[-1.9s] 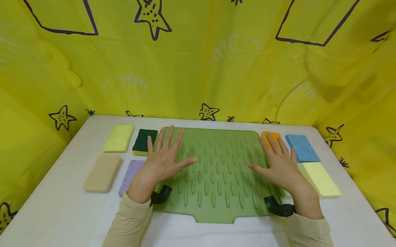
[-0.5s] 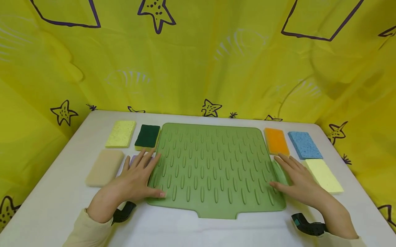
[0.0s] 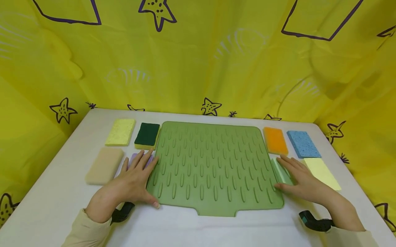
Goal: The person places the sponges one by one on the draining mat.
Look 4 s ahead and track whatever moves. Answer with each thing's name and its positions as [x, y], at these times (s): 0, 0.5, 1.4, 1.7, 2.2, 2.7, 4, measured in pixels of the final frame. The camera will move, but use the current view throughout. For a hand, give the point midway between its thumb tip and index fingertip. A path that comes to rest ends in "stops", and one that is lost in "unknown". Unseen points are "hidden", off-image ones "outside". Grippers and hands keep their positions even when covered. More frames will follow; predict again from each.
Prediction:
light green sponge: [283, 172] [283, 172] [286, 173] [286, 174] [284, 173] [276, 170] [250, 170]
right hand: [280, 171] [284, 176] [285, 174] [285, 173] [279, 170] [271, 168] [246, 169]

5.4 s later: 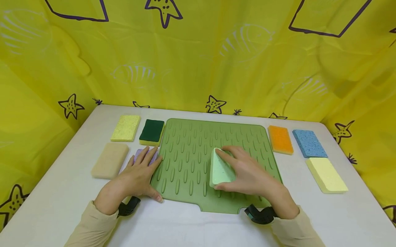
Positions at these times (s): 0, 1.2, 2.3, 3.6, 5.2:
light green sponge: [223, 168] [193, 173] [175, 172] [171, 171] [171, 171]
right hand: [219, 168] [189, 173] [170, 172] [175, 165] [231, 157]

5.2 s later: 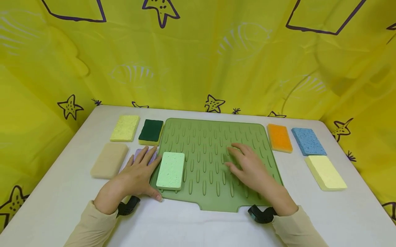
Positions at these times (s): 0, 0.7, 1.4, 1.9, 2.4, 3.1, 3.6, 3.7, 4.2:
right hand: [230, 156] [257, 156] [284, 158] [302, 160] [313, 161] [316, 164] [317, 165] [316, 165] [314, 162]

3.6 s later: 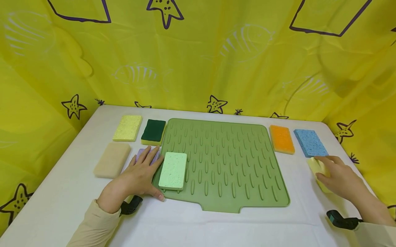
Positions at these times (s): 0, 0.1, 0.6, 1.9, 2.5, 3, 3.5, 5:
pale yellow sponge: [327, 175] [326, 175] [324, 174] [302, 169] [288, 165] [274, 164] [260, 163] [247, 163]
right hand: [319, 166] [319, 166] [317, 164] [297, 159] [284, 155] [271, 154] [257, 153] [243, 153]

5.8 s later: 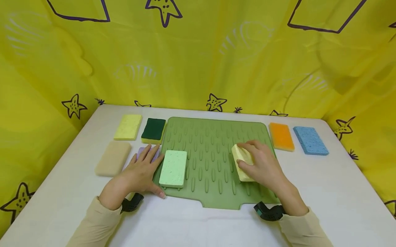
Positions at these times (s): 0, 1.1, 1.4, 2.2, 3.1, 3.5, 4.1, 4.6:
pale yellow sponge: [246, 163] [235, 168] [231, 167] [217, 170] [206, 171] [205, 172] [201, 171] [200, 172]
right hand: [243, 152] [230, 159] [227, 159] [211, 161] [201, 161] [201, 172] [199, 174] [199, 175]

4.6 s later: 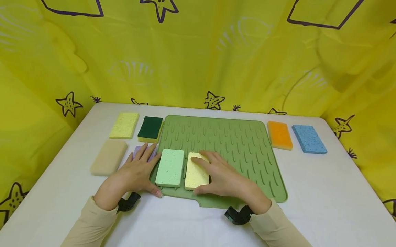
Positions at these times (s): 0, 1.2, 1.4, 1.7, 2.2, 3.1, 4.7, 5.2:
right hand: [196, 175] [251, 141] [257, 139] [262, 138] [269, 135] [273, 130] stops

